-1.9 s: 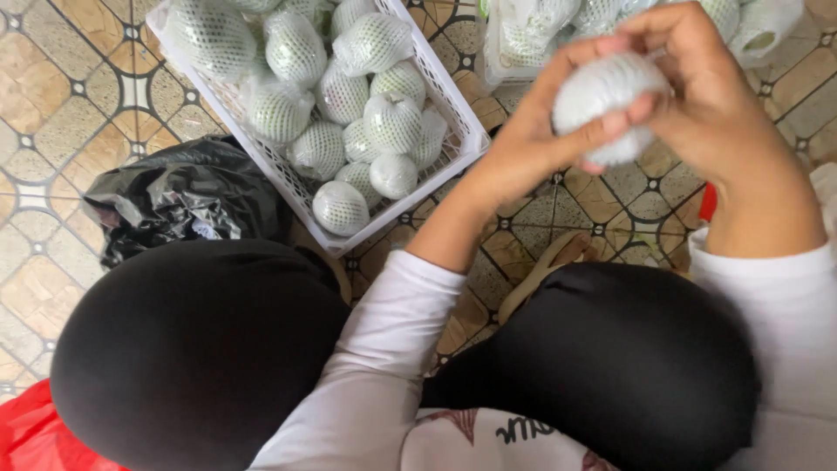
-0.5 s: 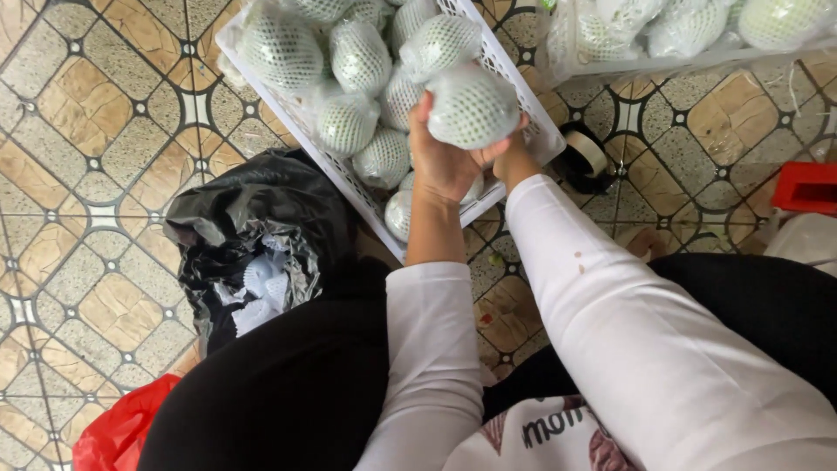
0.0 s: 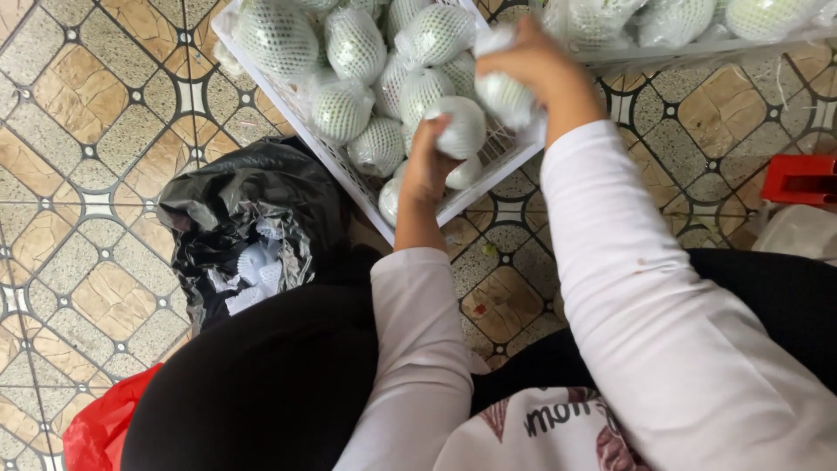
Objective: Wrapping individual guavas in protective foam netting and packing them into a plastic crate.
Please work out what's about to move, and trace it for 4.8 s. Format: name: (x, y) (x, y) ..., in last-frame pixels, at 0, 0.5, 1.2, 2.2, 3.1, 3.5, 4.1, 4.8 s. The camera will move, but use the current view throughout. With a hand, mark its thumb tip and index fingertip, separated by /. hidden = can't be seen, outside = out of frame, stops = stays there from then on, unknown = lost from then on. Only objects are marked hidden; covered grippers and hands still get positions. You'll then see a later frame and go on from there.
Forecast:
guava in white foam net and clear plastic: (455, 127) (442, 102) (591, 178) stops
guava in white foam net and clear plastic: (505, 86) (684, 188) hidden hidden hidden hidden hidden hidden
left hand: (450, 121)/(448, 103) (462, 89)/(416, 80) outside (719, 57)/outside outside outside (714, 49)/(720, 62) (731, 32)/(749, 59)

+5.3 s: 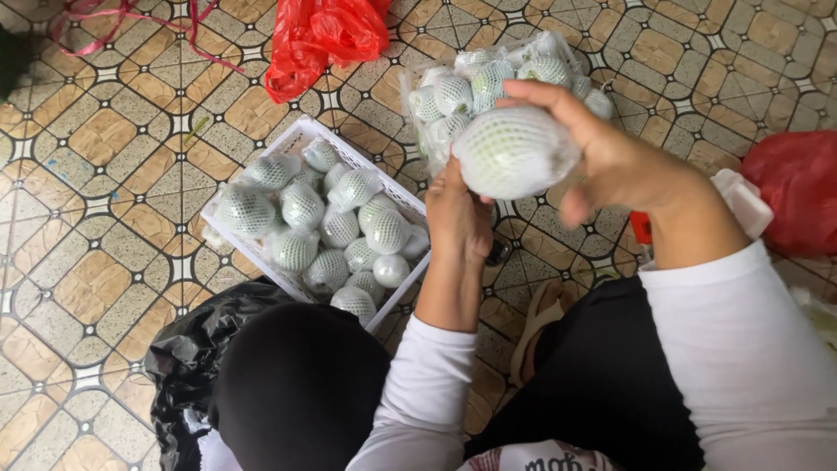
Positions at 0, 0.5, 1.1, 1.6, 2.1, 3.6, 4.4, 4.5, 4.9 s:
guava in white foam net and clear plastic: (513, 152) (538, 127) (536, 125) (541, 122) (541, 126) (475, 156) (442, 152) (448, 152) (445, 158)
left hand: (459, 144)/(475, 149) (468, 166)/(476, 160) (485, 159)/(470, 158) (486, 150)/(489, 144) (489, 159)/(484, 149) (447, 166)/(474, 136) (416, 177)/(438, 138) (425, 177)/(442, 140) (420, 183)/(440, 140)
right hand: (571, 193)/(505, 96) (578, 100)/(521, 96) (571, 109)/(528, 103) (562, 109)/(538, 93) (568, 113)/(530, 104) unknown

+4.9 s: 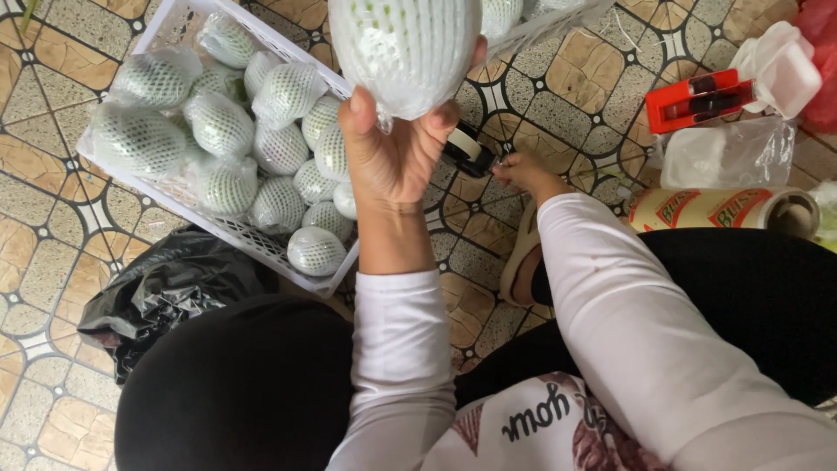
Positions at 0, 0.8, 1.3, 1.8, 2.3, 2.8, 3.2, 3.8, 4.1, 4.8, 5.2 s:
guava in white foam net and clear plastic: (404, 43) (416, 24) outside (390, 6) (366, 12) (400, 35) (371, 24) (358, 29) (438, 40) (468, 94) (442, 96)
left hand: (368, 100)/(395, 7) (381, 81)/(423, 8) (435, 72)/outside (364, 124)/outside (339, 103)/outside (277, 167)/outside (325, 127)/outside (304, 179)/(290, 5) (488, 165)/(337, 14) (526, 133)/(451, 2) (494, 119)/(423, 11)
right hand: (491, 170)/(506, 157) (510, 150)/(513, 154) outside (417, 134)/(475, 67) (433, 102)/(499, 29) (445, 163)/outside (445, 125)/outside (427, 108)/outside (501, 93)/outside (492, 74)/(495, 60) (510, 78)/outside

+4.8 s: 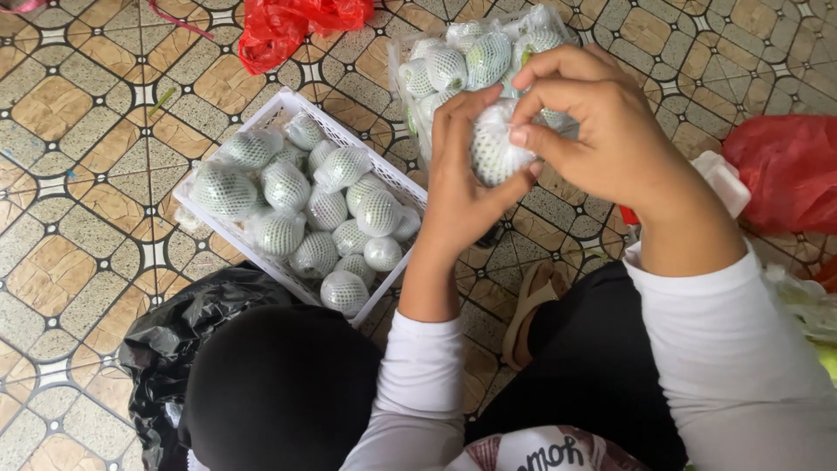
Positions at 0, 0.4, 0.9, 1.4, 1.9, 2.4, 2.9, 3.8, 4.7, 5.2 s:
guava in white foam net and clear plastic: (501, 143) (489, 137) (517, 162) (511, 161) (549, 191) (520, 125) (495, 135) (574, 121) (569, 102) (564, 106)
left hand: (535, 169)/(494, 96) (516, 158)/(478, 98) (549, 172)/(529, 123) (472, 123)/(499, 123) (483, 150)/(464, 187) (449, 95)/(478, 121) (430, 122)/(449, 136) (536, 171)/(539, 163) (524, 129)/(526, 138) (540, 141)/(527, 137)
right hand: (516, 131)/(518, 122) (531, 118)/(543, 65) (504, 132)/(502, 139) (507, 162)/(505, 87) (566, 226)/(508, 153) (515, 167)/(509, 84) (526, 191)/(508, 74) (592, 60)/(566, 106) (598, 48)/(557, 83) (593, 49)/(552, 90)

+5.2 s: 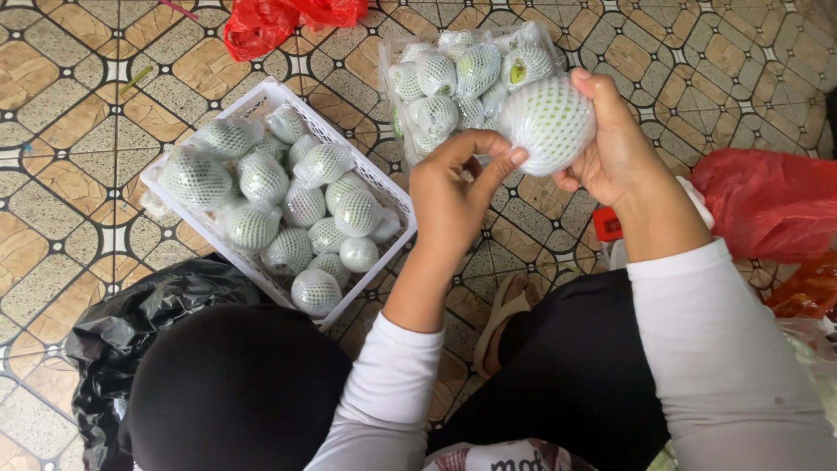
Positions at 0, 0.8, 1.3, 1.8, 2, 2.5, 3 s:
guava in white foam net and clear plastic: (547, 124) (445, 125) (393, 131) (410, 142) (412, 144) (410, 139) (445, 123)
left hand: (522, 156)/(509, 151) (424, 137)/(437, 107) (347, 139)/(405, 110) (366, 140)/(418, 117) (368, 140)/(419, 118) (358, 149)/(422, 120) (421, 135)/(438, 102)
right hand: (577, 72)/(536, 108) (527, 95)/(516, 94) (471, 242)/(474, 247) (478, 241)/(475, 241) (481, 246)/(480, 251) (493, 257)/(501, 263) (523, 86)/(505, 74)

